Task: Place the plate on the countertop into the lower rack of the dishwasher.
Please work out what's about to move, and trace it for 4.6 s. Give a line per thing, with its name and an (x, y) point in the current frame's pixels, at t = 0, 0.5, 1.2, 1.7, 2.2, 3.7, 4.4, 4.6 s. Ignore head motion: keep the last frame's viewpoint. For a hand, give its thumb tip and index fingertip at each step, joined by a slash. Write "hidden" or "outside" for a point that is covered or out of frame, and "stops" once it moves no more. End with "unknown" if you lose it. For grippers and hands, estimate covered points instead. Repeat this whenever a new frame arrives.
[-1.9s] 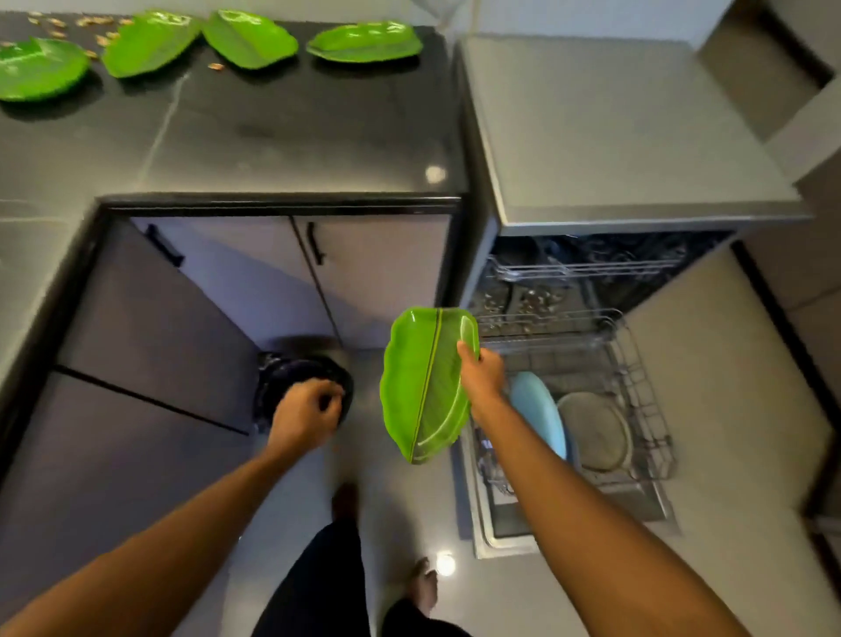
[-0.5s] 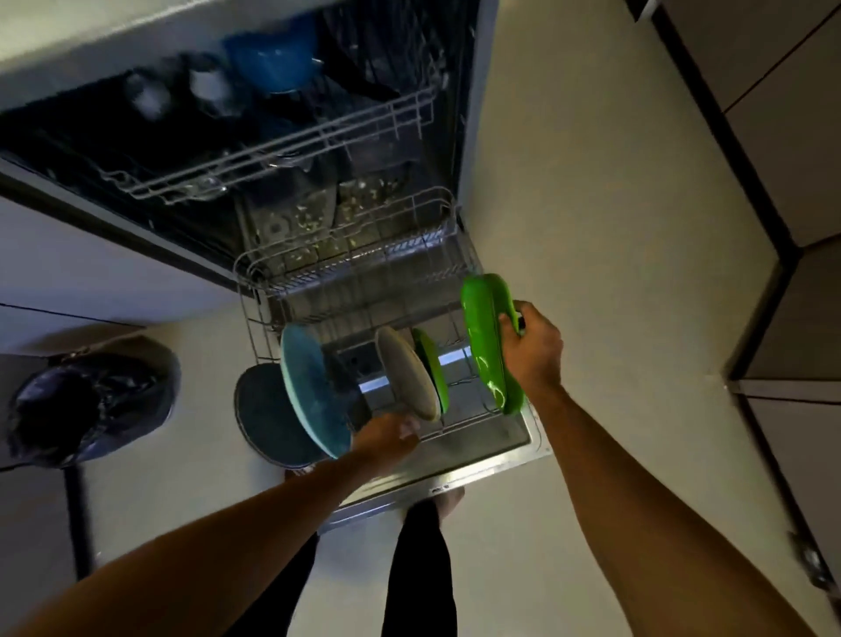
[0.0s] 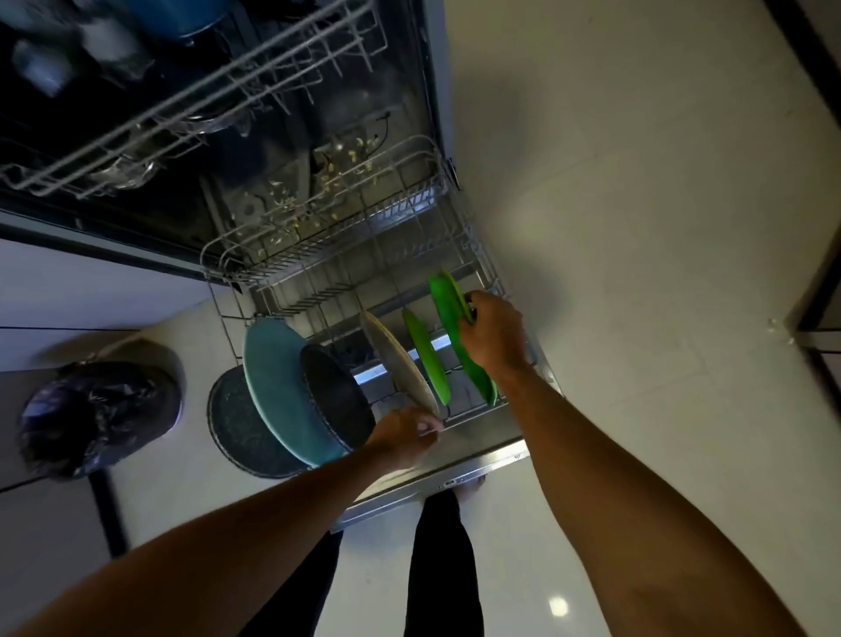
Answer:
green leaf-shaped plate: (459, 335) (442, 329) stops
left hand: (437, 432)/(441, 431) (430, 429)/(444, 430) (407, 432)/(418, 430) (209, 467)/(221, 461) outside outside outside outside
right hand: (461, 320)/(464, 313) (432, 334)/(443, 325) (447, 380)/(451, 379) (298, 479)/(317, 480) outside outside outside outside

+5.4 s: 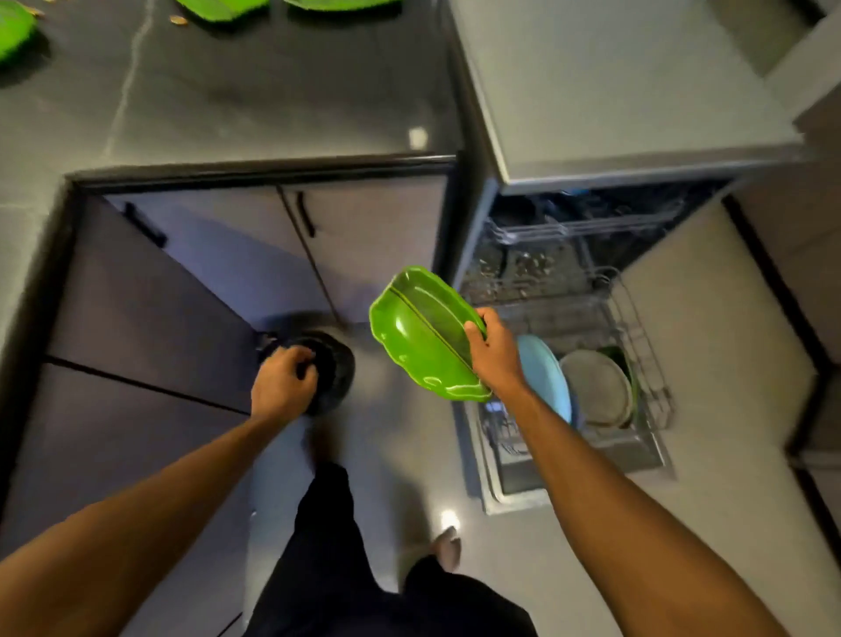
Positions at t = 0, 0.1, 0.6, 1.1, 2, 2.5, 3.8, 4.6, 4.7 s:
green leaf-shaped plate: (428, 335) (491, 377) (632, 429) (685, 398) (685, 356) (640, 363) (633, 374) stops
left hand: (309, 371)/(310, 360) (362, 413)/(364, 405) (512, 420)/(517, 421) (572, 410)/(579, 414) (621, 428)/(610, 424) (623, 422)/(613, 431) (577, 405)/(579, 407) (221, 316)/(232, 311) (194, 269)/(203, 264)
right hand: (469, 325)/(469, 325) (521, 366)/(520, 369) (650, 440)/(649, 436) (701, 421)/(701, 419) (681, 379)/(684, 364) (635, 389)/(640, 368) (579, 435)/(572, 436) (303, 296)/(296, 298) (276, 239)/(268, 242)

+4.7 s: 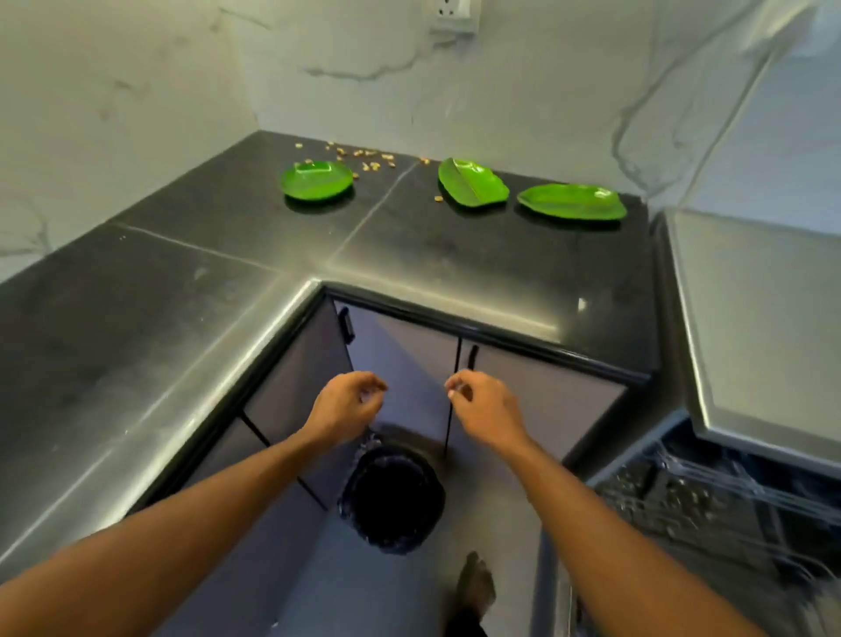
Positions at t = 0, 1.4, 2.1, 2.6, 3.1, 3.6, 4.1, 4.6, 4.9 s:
green leaf-shaped plate: (472, 183) (467, 180) (504, 217) (666, 394) outside (740, 587) (700, 567) (676, 575) (677, 577)
left hand: (379, 394)/(386, 391) (423, 206)/(389, 202) (420, 210)/(400, 211) (572, 361)/(570, 371) (716, 621)/(724, 610) (663, 549)/(645, 536) (652, 545)/(628, 528) (631, 548)/(617, 535) (636, 563)/(620, 544)
right hand: (455, 396)/(447, 395) (489, 181)/(492, 179) (536, 219)/(531, 213) (688, 398)/(679, 385) outside/(777, 629) outside outside outside outside

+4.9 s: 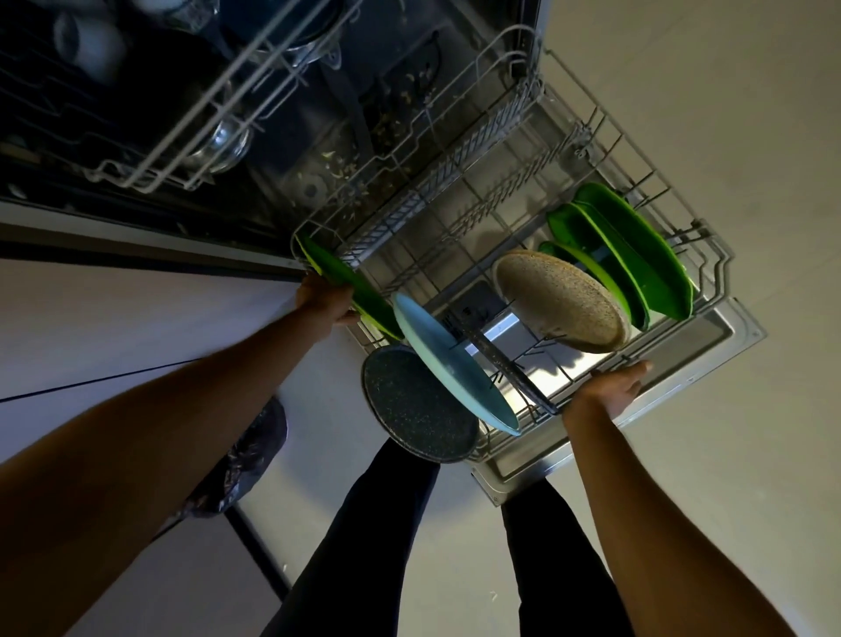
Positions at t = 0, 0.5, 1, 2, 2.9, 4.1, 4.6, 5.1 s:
green leaf-shaped plate: (350, 288) (354, 282) (353, 280) (366, 300) stops
left hand: (355, 287)/(340, 280) (347, 267)/(344, 273) (349, 272)/(339, 269) outside outside outside outside outside
right hand: (647, 364)/(634, 371) (646, 366)/(632, 366) (632, 366)/(614, 370) outside outside outside outside (15, 572)/(7, 625)

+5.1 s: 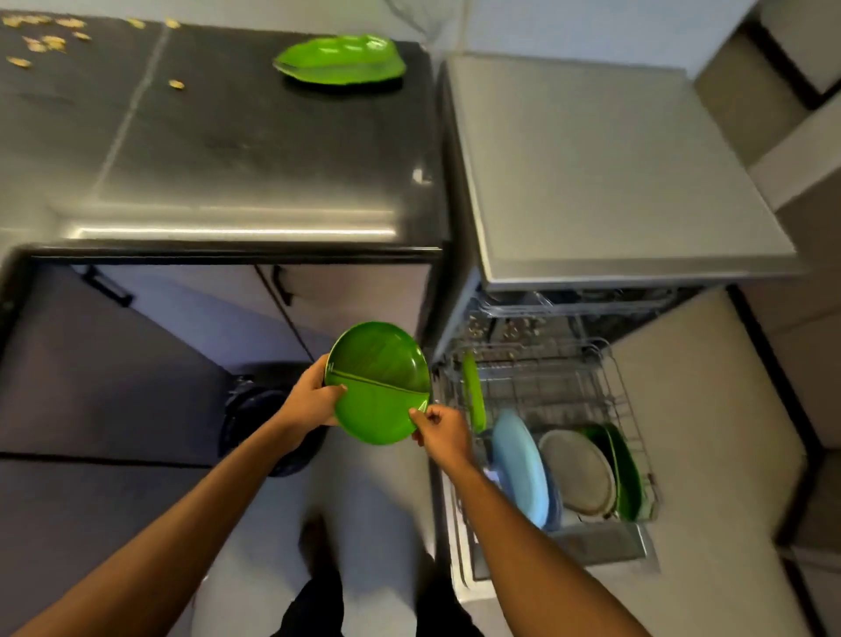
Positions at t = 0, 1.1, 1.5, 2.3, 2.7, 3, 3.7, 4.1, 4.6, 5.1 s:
round green plate: (377, 382) (484, 382) (489, 381) (483, 380) (490, 385) (490, 385) (500, 382) (498, 391) stops
left hand: (341, 395)/(354, 363) (485, 378)/(480, 369) (497, 374)/(489, 365) (485, 370)/(482, 361) (500, 376)/(494, 368) (505, 375)/(498, 374) (509, 374)/(505, 371) (512, 419)/(510, 415) (468, 256)/(476, 250) (266, 155)/(254, 145)
right hand: (410, 414)/(410, 431) (587, 518)/(592, 535) (584, 522)/(589, 534) (586, 525)/(594, 532) (587, 526)/(593, 533) (585, 526)/(593, 533) (572, 507)/(582, 529) (586, 540)/(582, 532) (535, 291)/(528, 288) (345, 147)/(349, 136)

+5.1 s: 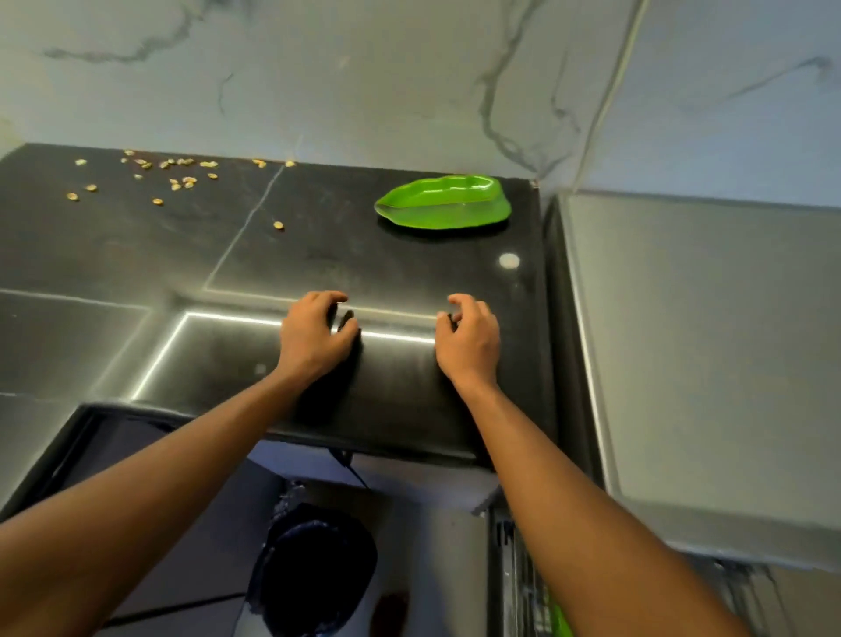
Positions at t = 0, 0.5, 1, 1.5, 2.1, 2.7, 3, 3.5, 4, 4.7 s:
green leaf-shaped plate: (444, 202) (442, 200) (446, 227) (529, 439) outside outside (661, 615) (660, 614) (659, 615) outside
left hand: (354, 322)/(345, 304) (403, 255)/(380, 240) (374, 238)/(357, 225) (505, 377)/(514, 382) outside (681, 634)/outside (646, 594)/(641, 578) (651, 599)/(645, 581) (658, 597)/(642, 587) outside
right hand: (443, 317)/(449, 302) (474, 213)/(476, 237) (481, 255)/(474, 261) (589, 437)/(587, 454) outside outside outside outside outside outside

